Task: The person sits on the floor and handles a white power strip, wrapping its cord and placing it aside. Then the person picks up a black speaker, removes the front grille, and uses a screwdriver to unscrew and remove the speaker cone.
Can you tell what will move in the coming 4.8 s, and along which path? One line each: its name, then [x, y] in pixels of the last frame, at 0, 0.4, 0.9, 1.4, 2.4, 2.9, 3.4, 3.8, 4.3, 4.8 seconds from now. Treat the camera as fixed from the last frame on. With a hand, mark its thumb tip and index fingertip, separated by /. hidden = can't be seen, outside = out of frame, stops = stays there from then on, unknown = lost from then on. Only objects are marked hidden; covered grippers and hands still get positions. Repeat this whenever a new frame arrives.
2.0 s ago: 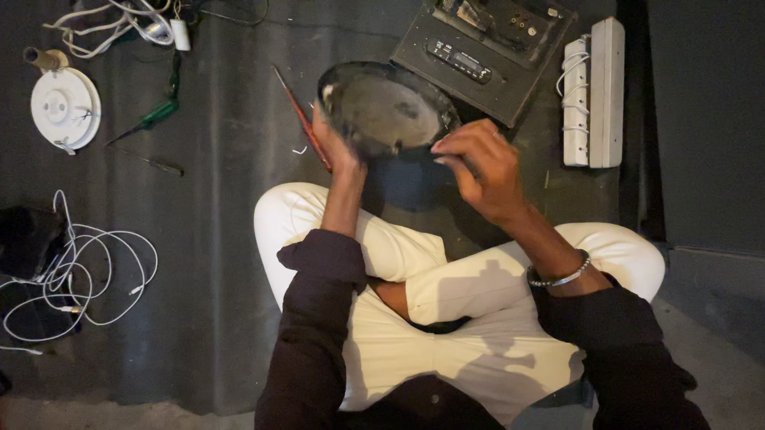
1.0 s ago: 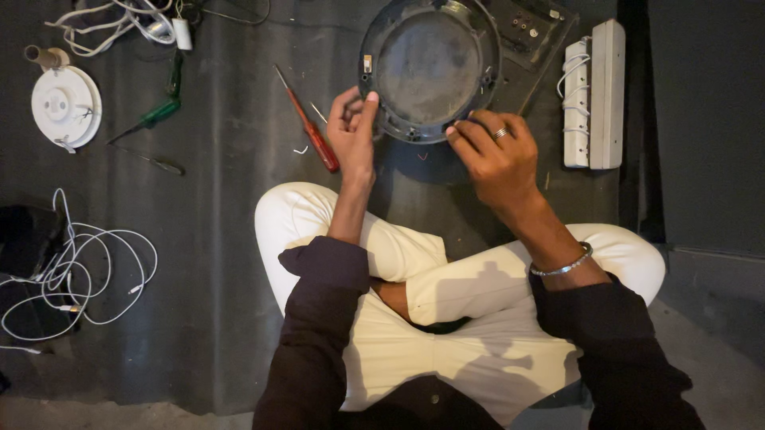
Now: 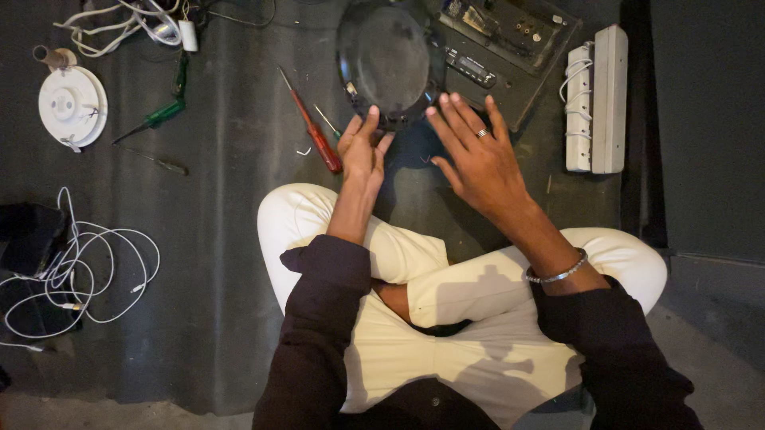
round black speaker grille: [390, 60] [389, 59] [398, 62] [393, 70] [396, 58] [394, 65] [379, 89] [363, 98] [359, 101] [352, 98]
left hand: [371, 111]/[370, 105] [376, 110]/[375, 103] [385, 117]/[380, 111] [390, 118]/[349, 100] [395, 118]/[358, 98] [401, 120]/[369, 94] [372, 111]/[392, 98] [362, 119]/[394, 104] [358, 116]/[385, 100] [357, 117]/[378, 100]
right hand: [435, 163]/[429, 110] [432, 166]/[428, 112] [431, 168]/[435, 108] [432, 166]/[435, 108] [431, 165]/[444, 96] [429, 168]/[439, 98] [436, 169]/[397, 143] [428, 175]/[384, 159] [425, 182]/[382, 165] [427, 177]/[385, 158]

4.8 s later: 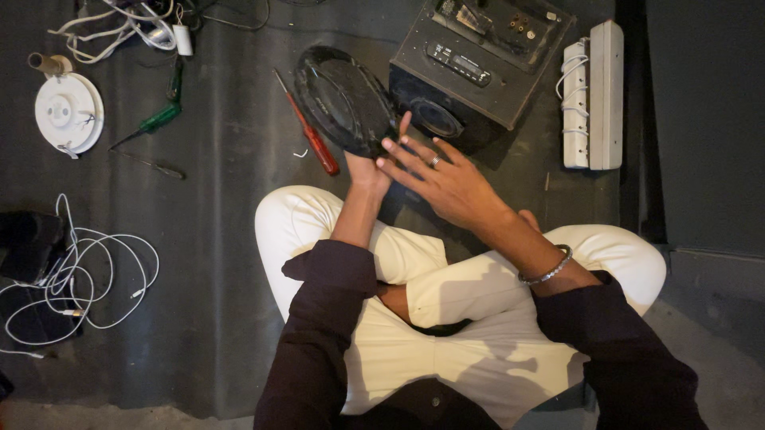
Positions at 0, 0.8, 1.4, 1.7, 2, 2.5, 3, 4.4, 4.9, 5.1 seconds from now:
round black speaker grille: [347, 102] [344, 89] [393, 49] [390, 49] [374, 43] [370, 47] [378, 49] [379, 53] [330, 69] [370, 52]
left hand: [353, 120]/[374, 103] [355, 118]/[361, 97] [409, 79]/[390, 37] [410, 72]/[384, 26] [381, 73]/[365, 37] [377, 89]/[357, 42] [391, 80]/[346, 40] [392, 82]/[372, 63] [353, 100]/[331, 73] [388, 84]/[383, 56]
right hand: [423, 179]/[381, 160] [439, 172]/[440, 110] [440, 173]/[437, 121] [439, 173]/[435, 115] [441, 173]/[434, 114] [438, 174]/[434, 113] [437, 175]/[433, 115] [415, 102]/[422, 95] [402, 114]/[405, 94] [411, 97]/[419, 97]

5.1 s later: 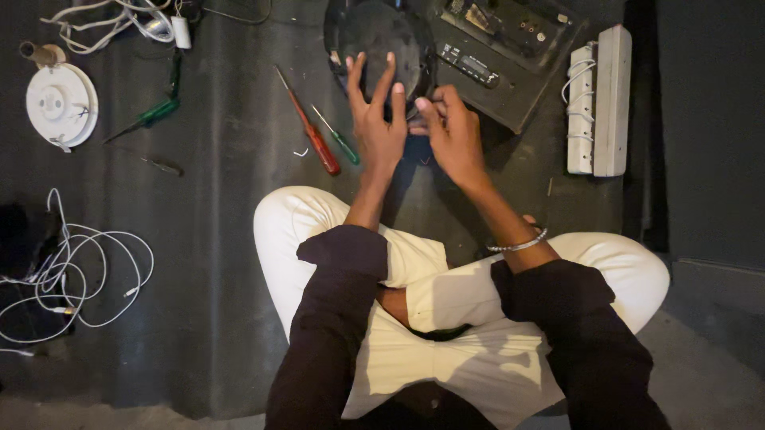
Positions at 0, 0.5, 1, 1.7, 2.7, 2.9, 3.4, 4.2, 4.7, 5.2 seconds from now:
round black speaker grille: [380, 55] [339, 90] [386, 60] [383, 74] [356, 64] [369, 43] stops
small green-handled screwdriver: [337, 135] [337, 135] [337, 135] [337, 135] [337, 135] [337, 135] [355, 131] [379, 121] [390, 106] [380, 114]
left hand: [399, 88]/[394, 60] [372, 112]/[349, 87] [399, 105]/[397, 70] [398, 96]/[391, 83] [373, 102]/[345, 88] [363, 105]/[344, 92] [374, 129]/[358, 130] [377, 124]/[371, 117] [405, 126]/[385, 97] [393, 140]/[389, 127]
right hand: [421, 102]/[428, 101] [408, 127]/[414, 112] [414, 123]/[432, 102] [403, 145]/[399, 118] [430, 195]/[433, 153] [424, 205]/[431, 160] [426, 213]/[430, 168] [423, 211]/[426, 163] stops

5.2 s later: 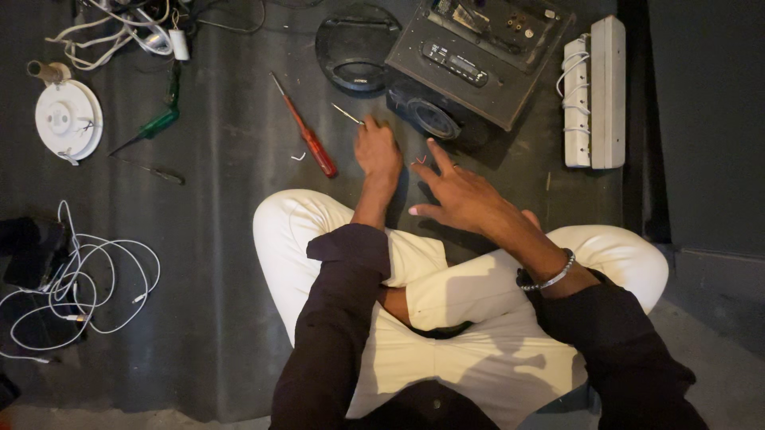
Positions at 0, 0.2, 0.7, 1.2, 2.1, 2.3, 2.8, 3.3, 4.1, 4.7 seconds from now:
small green-handled screwdriver: [360, 123] [359, 121] [412, 122] [430, 135] [436, 144] stops
left hand: [389, 144]/[384, 131] [389, 138]/[387, 128] [423, 130]/[417, 113] [422, 126]/[415, 114] [397, 107]/[401, 111] [394, 111]/[396, 113] [384, 117]/[388, 120] [364, 112]/[370, 116] [369, 104]/[370, 106] [394, 113]/[388, 111]
right hand: [415, 214]/[418, 164] [416, 214]/[419, 165] [420, 180]/[434, 124] [429, 151]/[439, 125] [430, 150]/[442, 119] stops

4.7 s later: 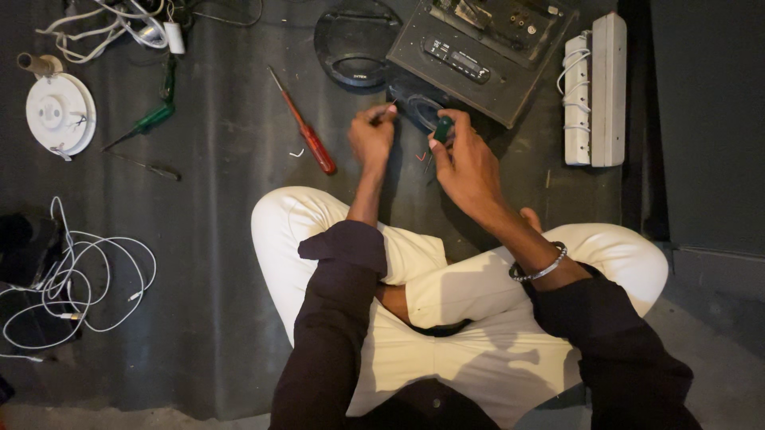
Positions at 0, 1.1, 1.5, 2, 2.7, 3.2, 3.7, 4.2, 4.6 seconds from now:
small green-handled screwdriver: [440, 139] [439, 138] [440, 138] [443, 133] [460, 119] [456, 120] stops
left hand: [393, 109]/[387, 106] [398, 105]/[395, 101] [392, 106]/[394, 107] [373, 97]/[389, 107] [369, 105]/[380, 115] [399, 104]/[397, 101] [391, 101]/[388, 99] [391, 98]/[385, 99] [395, 107]/[392, 104]
right hand: [434, 145]/[444, 115] [434, 144]/[441, 117] [434, 144]/[441, 116] [436, 141]/[444, 112] [450, 122]/[459, 100] [447, 127]/[456, 104] stops

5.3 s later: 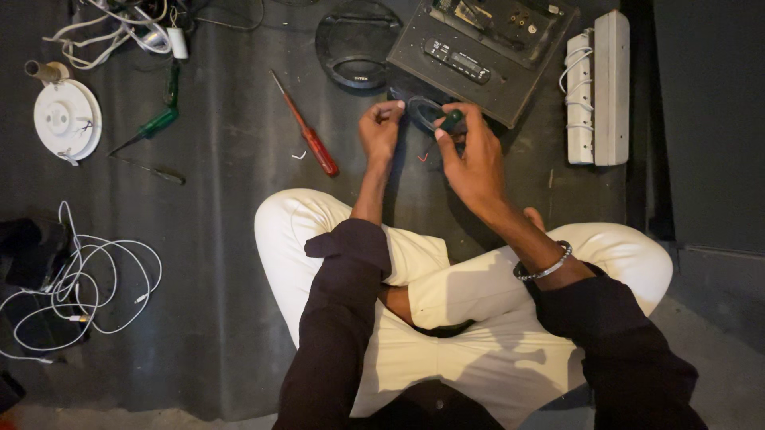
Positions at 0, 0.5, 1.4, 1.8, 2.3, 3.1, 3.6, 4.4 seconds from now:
small green-handled screwdriver: [452, 123] [452, 122] [451, 123] [451, 123] [452, 123] [451, 137] [438, 167] hidden
left hand: [402, 103]/[399, 106] [396, 109]/[394, 106] [392, 110]/[394, 109] [391, 115]/[391, 110] [394, 106]/[393, 104] [397, 104]/[395, 105] [418, 114]/[402, 106] [419, 111]/[402, 109]
right hand: [441, 132]/[448, 109] [440, 131]/[448, 108] [441, 132]/[449, 109] [441, 133]/[449, 109] [441, 133]/[449, 109] [438, 138]/[449, 123] [446, 174]/[447, 160] [464, 168]/[468, 133]

